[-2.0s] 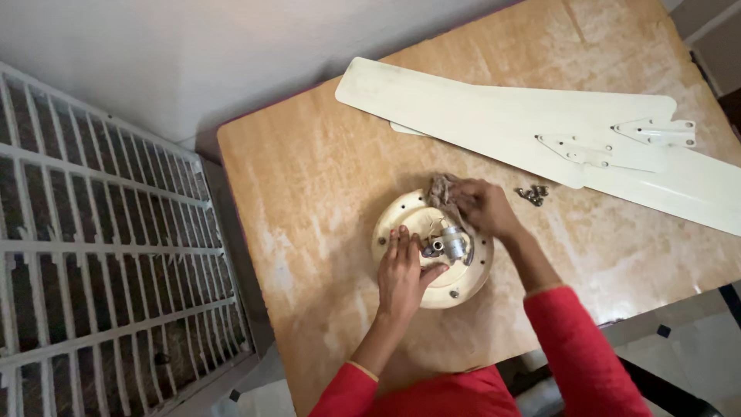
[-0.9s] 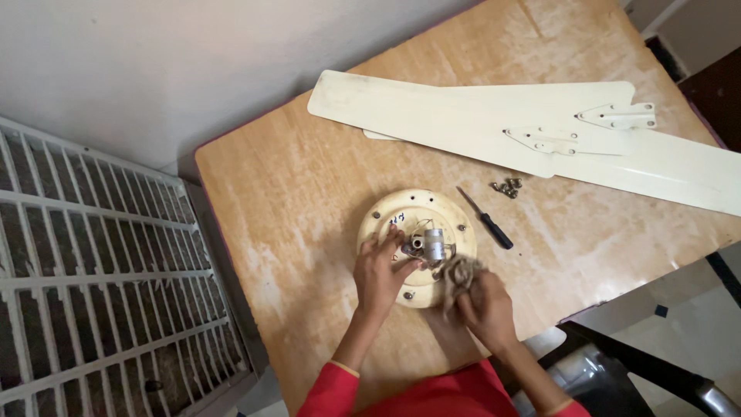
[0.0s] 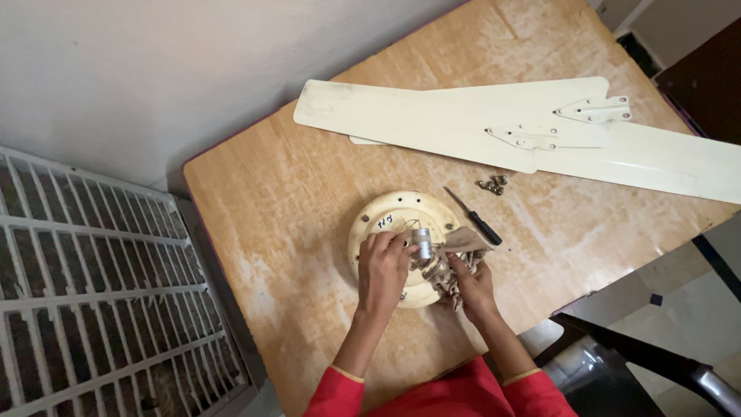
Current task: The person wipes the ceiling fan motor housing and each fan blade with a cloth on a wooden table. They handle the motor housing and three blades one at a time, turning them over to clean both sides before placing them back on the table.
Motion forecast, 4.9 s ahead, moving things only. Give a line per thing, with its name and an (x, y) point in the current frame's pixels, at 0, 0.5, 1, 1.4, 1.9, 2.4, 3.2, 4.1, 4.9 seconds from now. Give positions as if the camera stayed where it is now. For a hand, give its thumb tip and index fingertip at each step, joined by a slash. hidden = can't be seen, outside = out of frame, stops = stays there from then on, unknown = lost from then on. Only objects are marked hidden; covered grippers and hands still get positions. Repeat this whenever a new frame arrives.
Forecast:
cream round fan motor housing: (405, 249) (400, 252) (370, 258) (326, 270) (319, 275) (312, 277) (315, 280) (315, 272) (310, 272)
brown cleaning cloth: (456, 264) (450, 252) (392, 240) (330, 257) (335, 254) (336, 284) (375, 264) (315, 251) (318, 252)
left hand: (411, 248)/(408, 230) (377, 253)/(370, 241) (322, 275)/(319, 266) (287, 297)/(274, 283) (309, 281)/(309, 230) (291, 308)/(282, 243) (332, 283)/(296, 245) (315, 283)/(297, 234) (317, 277)/(299, 245)
right hand: (453, 254)/(454, 251) (439, 248)/(450, 236) (384, 264)/(404, 236) (332, 290)/(346, 238) (339, 284)/(346, 240) (349, 297)/(343, 272) (381, 249)/(363, 242) (332, 276)/(317, 256) (333, 284)/(326, 257)

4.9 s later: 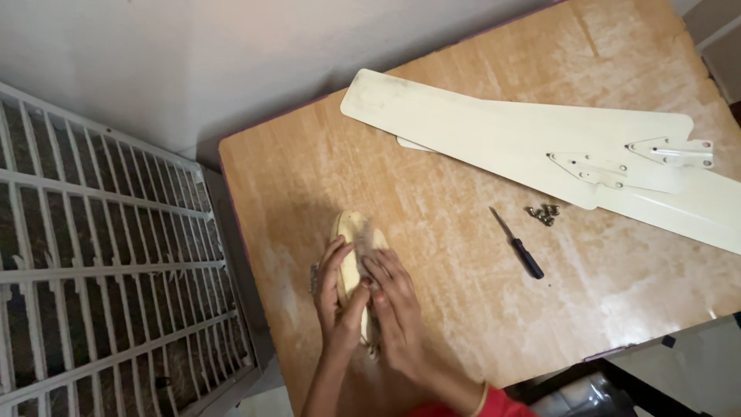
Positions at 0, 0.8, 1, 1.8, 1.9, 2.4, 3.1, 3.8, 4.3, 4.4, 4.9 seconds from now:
cream round fan motor housing: (359, 277) (356, 280) (358, 282) (361, 286) (358, 283) (363, 289) (355, 290) (356, 293) (357, 295) (358, 295) (362, 285)
brown cleaning cloth: (369, 257) (364, 298) (368, 291) (394, 291) (386, 293) (381, 249) (331, 244) (393, 288) (345, 243) (359, 240) (384, 280)
left hand: (365, 283)/(350, 246) (344, 274)/(329, 241) (348, 276)/(333, 242) (357, 278)/(338, 240) (358, 276)/(338, 240) (356, 285)/(338, 247) (351, 283)/(330, 247) (353, 292)/(330, 254) (352, 289)/(327, 248) (355, 289)/(329, 249) (367, 273)/(355, 247)
right hand: (383, 294)/(376, 263) (366, 334)/(363, 295) (370, 330)/(365, 290) (400, 295)/(395, 270) (391, 311)/(391, 275) (384, 244)/(377, 226) (340, 262)/(329, 235) (399, 276)/(392, 264) (358, 257)/(347, 236) (369, 250)/(359, 230) (373, 341)/(388, 269)

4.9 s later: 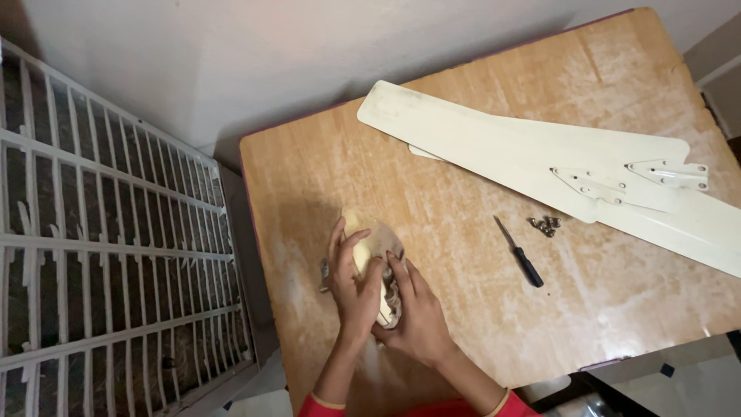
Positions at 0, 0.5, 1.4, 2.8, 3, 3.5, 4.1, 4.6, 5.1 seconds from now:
cream round fan motor housing: (370, 269) (375, 261) (401, 258) (346, 220) (346, 220) (350, 220) (348, 219) (348, 220) (345, 213)
brown cleaning cloth: (390, 269) (402, 264) (457, 295) (320, 285) (313, 258) (354, 274) (392, 213) (393, 287) (378, 287)
left hand: (375, 260)/(366, 234) (381, 256)/(370, 207) (398, 224)/(380, 200) (294, 261)/(306, 249) (283, 267)/(304, 249) (306, 254)/(303, 241) (346, 270)/(306, 248) (353, 275)/(317, 259) (336, 263)/(335, 257)
right hand: (377, 327)/(395, 258) (394, 311)/(409, 249) (437, 282)/(441, 255) (336, 307)/(327, 271) (306, 273)/(296, 243) (358, 293)/(350, 267) (389, 234)/(388, 208) (399, 281)/(397, 265) (369, 251)/(378, 249)

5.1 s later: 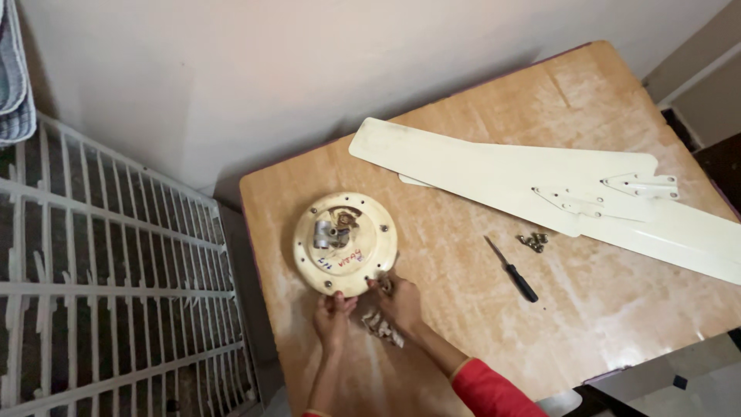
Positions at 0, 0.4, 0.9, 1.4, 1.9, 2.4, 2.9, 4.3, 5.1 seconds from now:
brown cleaning cloth: (382, 315) (397, 309) (549, 313) (580, 274) (577, 254) (668, 269) (707, 263) (591, 288) (631, 315)
cream fan blade: (472, 175) (472, 175) (472, 175) (472, 175) (480, 177) (547, 146) (641, 143) (566, 248) (568, 251)
black-handled screwdriver: (512, 270) (512, 270) (512, 270) (512, 270) (523, 267) (521, 246) (518, 229) stops
left hand: (339, 294)/(337, 288) (365, 301)/(367, 298) (448, 301)/(448, 294) (530, 278)/(525, 267) (548, 277)/(537, 259) (553, 272)/(551, 252) (652, 224)/(626, 180) (516, 299)/(515, 293) (476, 306)/(455, 289)
right hand: (371, 279)/(379, 277) (392, 288)/(395, 264) (560, 287)/(555, 281) (590, 234)/(582, 240) (589, 218)/(578, 216) (695, 222)/(673, 213) (726, 237)/(726, 231) (607, 251)/(603, 252) (634, 274)/(625, 289)

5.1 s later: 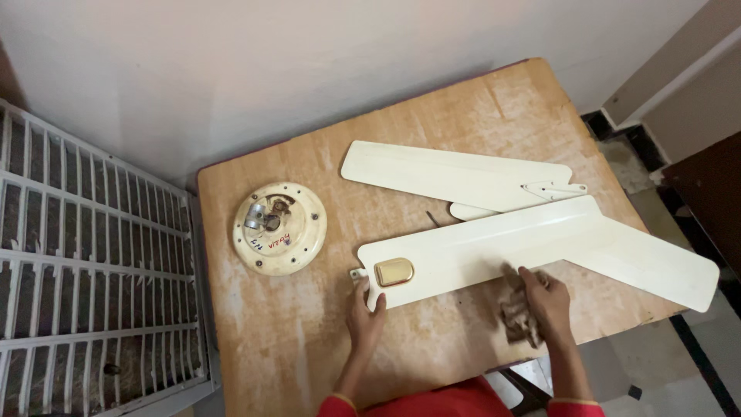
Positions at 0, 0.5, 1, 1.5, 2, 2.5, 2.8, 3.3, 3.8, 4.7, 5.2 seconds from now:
brown cleaning cloth: (519, 310) (424, 256) (490, 242) (389, 268) (421, 248) (435, 249) (416, 249) (387, 286) (412, 262) (532, 228) (466, 232)
left hand: (382, 296)/(366, 279) (403, 305)/(360, 258) (404, 307)/(358, 260) (373, 290)/(347, 259) (401, 309)/(348, 260) (401, 310)/(359, 258) (400, 308)/(354, 263) (390, 309)/(353, 264) (409, 292)/(407, 243) (441, 299)/(420, 246) (437, 295)/(419, 246)
right hand: (524, 272)/(518, 286) (408, 275)/(418, 244) (480, 238)/(482, 220) (371, 298)/(362, 273) (405, 262)/(399, 253) (429, 262)/(434, 235) (406, 263)/(407, 240) (396, 310)/(380, 288) (413, 285)/(413, 256) (530, 246)/(532, 228) (469, 258)/(464, 250)

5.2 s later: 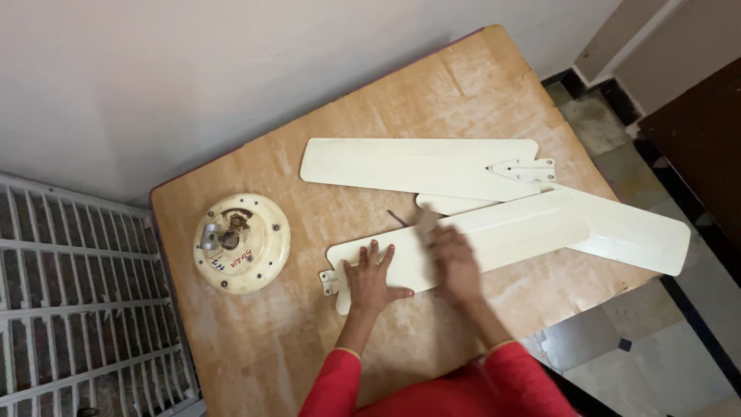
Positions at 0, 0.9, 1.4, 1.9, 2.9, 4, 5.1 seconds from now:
brown cleaning cloth: (433, 232) (446, 228) (581, 208) (450, 238) (445, 249) (478, 218) (450, 247)
left hand: (411, 297)/(389, 247) (423, 298)/(415, 242) (426, 299)/(420, 244) (422, 296)/(420, 242) stops
right hand: (439, 259)/(432, 250) (450, 255)/(445, 244) (571, 222)/(587, 205) (445, 255)/(454, 234) (437, 271)/(447, 245) (471, 235)/(482, 217) (451, 263)/(460, 238)

